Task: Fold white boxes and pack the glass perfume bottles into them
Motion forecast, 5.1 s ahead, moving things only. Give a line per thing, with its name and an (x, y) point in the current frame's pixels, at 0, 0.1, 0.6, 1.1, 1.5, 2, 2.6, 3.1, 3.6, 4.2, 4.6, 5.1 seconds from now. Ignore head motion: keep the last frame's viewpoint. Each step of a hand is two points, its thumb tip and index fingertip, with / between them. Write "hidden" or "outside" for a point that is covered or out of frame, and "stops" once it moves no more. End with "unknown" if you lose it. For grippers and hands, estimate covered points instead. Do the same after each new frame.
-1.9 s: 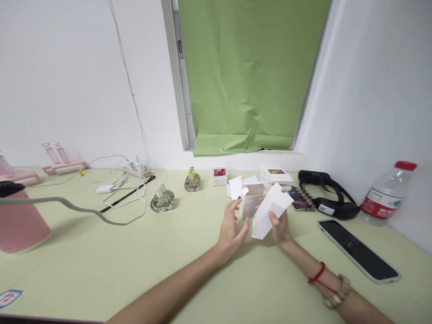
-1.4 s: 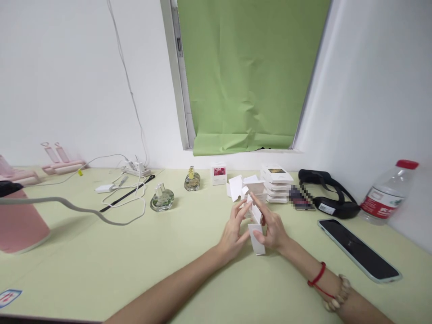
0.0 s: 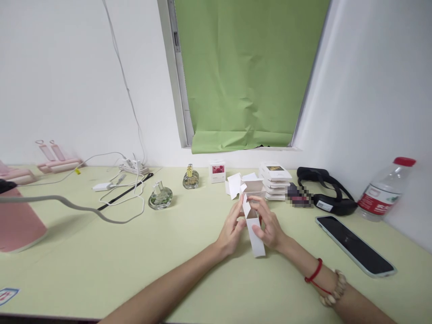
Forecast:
plain white cardboard insert: (254, 227) (255, 228) (257, 229) (257, 230) (256, 228) (256, 227) (263, 214) (259, 216) (270, 206) (264, 209) (263, 208) (260, 209)
left hand: (243, 218)/(243, 195) (245, 219)/(242, 195) (251, 224)/(247, 198) (254, 228)/(250, 199) (253, 227)/(250, 199) (255, 232)/(247, 198) (260, 244)/(257, 208) (264, 251)/(255, 203) (257, 230)/(251, 216) (254, 227)/(239, 197) (244, 217)/(232, 195) (240, 213)/(237, 198)
right hand: (251, 225)/(246, 207) (251, 223)/(245, 207) (251, 223)/(245, 207) (251, 227)/(246, 204) (250, 226)/(249, 197) (249, 227)/(247, 197) (274, 200)/(255, 192) (264, 207)/(258, 193) (285, 197)/(269, 190) (261, 209)/(274, 190) (262, 208)/(268, 193) (260, 212)/(269, 192)

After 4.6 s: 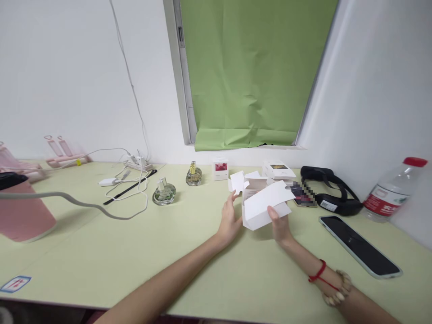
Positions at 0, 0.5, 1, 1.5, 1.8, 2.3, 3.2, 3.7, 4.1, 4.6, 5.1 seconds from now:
plain white cardboard insert: (266, 205) (263, 206) (261, 207) (265, 210) (262, 212) (260, 217) (260, 217) (260, 218) (259, 219) (259, 219) (262, 217)
left hand: (246, 214)/(235, 192) (243, 210)/(239, 195) (259, 223)/(258, 199) (263, 235)/(261, 202) (265, 242)/(259, 202) (268, 260)/(258, 201) (264, 241)/(257, 200) (261, 232)/(253, 196) (260, 235)/(252, 196) (259, 237)/(253, 198) (262, 246)/(261, 202)
right hand: (266, 204)/(271, 190) (263, 209)/(272, 190) (260, 205)/(269, 187) (271, 200)/(266, 188) (266, 203)/(260, 190) (260, 209)/(253, 193) (259, 207)/(249, 203) (265, 203)/(249, 204) (260, 211)/(252, 206) (258, 213)/(254, 209) (265, 207)/(256, 194)

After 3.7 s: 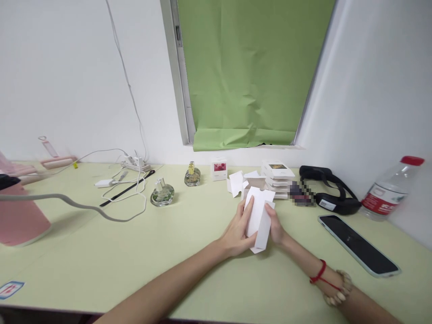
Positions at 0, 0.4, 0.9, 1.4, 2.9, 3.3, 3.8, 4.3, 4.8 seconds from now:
plain white cardboard insert: (259, 219) (258, 220) (258, 220) (261, 218) (269, 207) (272, 203) (264, 209) (266, 206) (266, 206)
white printed perfume box: (254, 184) (254, 184) (254, 184) (254, 184) (254, 184) (254, 184) (247, 203) (237, 210) (235, 217)
left hand: (260, 233)/(252, 197) (259, 237)/(251, 196) (258, 239)/(252, 199) (261, 248)/(260, 203) (257, 224)/(251, 197) (247, 213)/(237, 191) (250, 211)/(243, 196) (236, 204)/(229, 201) (230, 207)/(221, 213)
right hand: (264, 204)/(248, 205) (259, 212)/(251, 207) (257, 214)/(253, 210) (264, 208)/(255, 195) (268, 204)/(271, 187) (272, 196)/(275, 187) (264, 198)/(259, 194) (270, 195)/(260, 199) (271, 196)/(265, 197)

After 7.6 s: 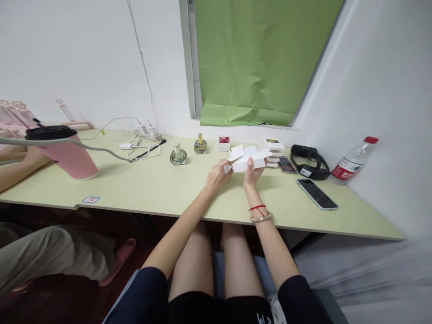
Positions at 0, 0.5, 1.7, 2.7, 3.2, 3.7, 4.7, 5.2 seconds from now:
white printed perfume box: (231, 166) (231, 166) (225, 168) (247, 162) (232, 169) (225, 162) stops
left hand: (231, 170)/(228, 164) (232, 172)/(227, 162) (221, 162)/(218, 156) (223, 166)/(224, 164) (215, 170)/(216, 168) (217, 171)/(220, 168) (217, 172)/(219, 173) (205, 164)/(205, 166)
right hand: (251, 158)/(263, 154) (239, 160)/(258, 151) (227, 166)/(237, 153) (244, 163)/(232, 158) (238, 159)/(244, 156) (224, 171)/(230, 163) stops

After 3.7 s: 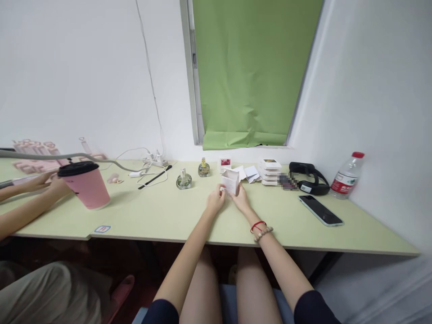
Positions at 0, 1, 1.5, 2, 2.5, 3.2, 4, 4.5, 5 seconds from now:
white printed perfume box: (230, 183) (228, 183) (228, 182) (228, 183) (227, 184) (227, 183) (231, 177) (227, 172) (227, 172)
glass perfume bottle with gold top: (204, 170) (204, 170) (204, 170) (204, 170) (204, 170) (208, 170) (214, 172) (228, 181) (231, 182)
left hand: (223, 192)/(225, 189) (223, 193)/(225, 194) (211, 186)/(211, 188) (210, 185)/(211, 183) (204, 176)/(195, 167) (207, 176)/(205, 171) (211, 175)/(208, 175) (225, 185)/(226, 181) (228, 188)/(231, 184)

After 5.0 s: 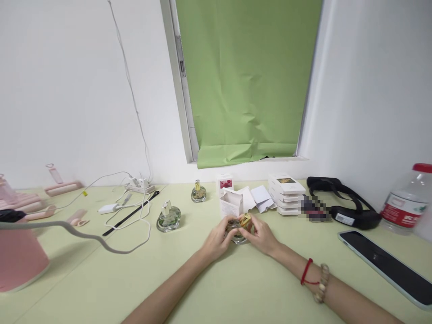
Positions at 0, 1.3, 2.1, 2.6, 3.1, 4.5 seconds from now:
white printed perfume box: (231, 203) (232, 204) (238, 203) (222, 208) (225, 213) (238, 226)
glass perfume bottle with gold top: (240, 229) (241, 228) (242, 228) (242, 230) (240, 238) (240, 213)
left hand: (235, 230)/(238, 220) (227, 215)/(222, 204) (230, 218)/(228, 214) (223, 219)/(214, 213) (223, 213)/(217, 205) (233, 226)/(230, 215)
right hand: (241, 228)/(240, 221) (242, 223)/(242, 215) (240, 228)/(242, 217) (239, 234)/(241, 216) (239, 241)/(231, 231) (238, 218)/(240, 205)

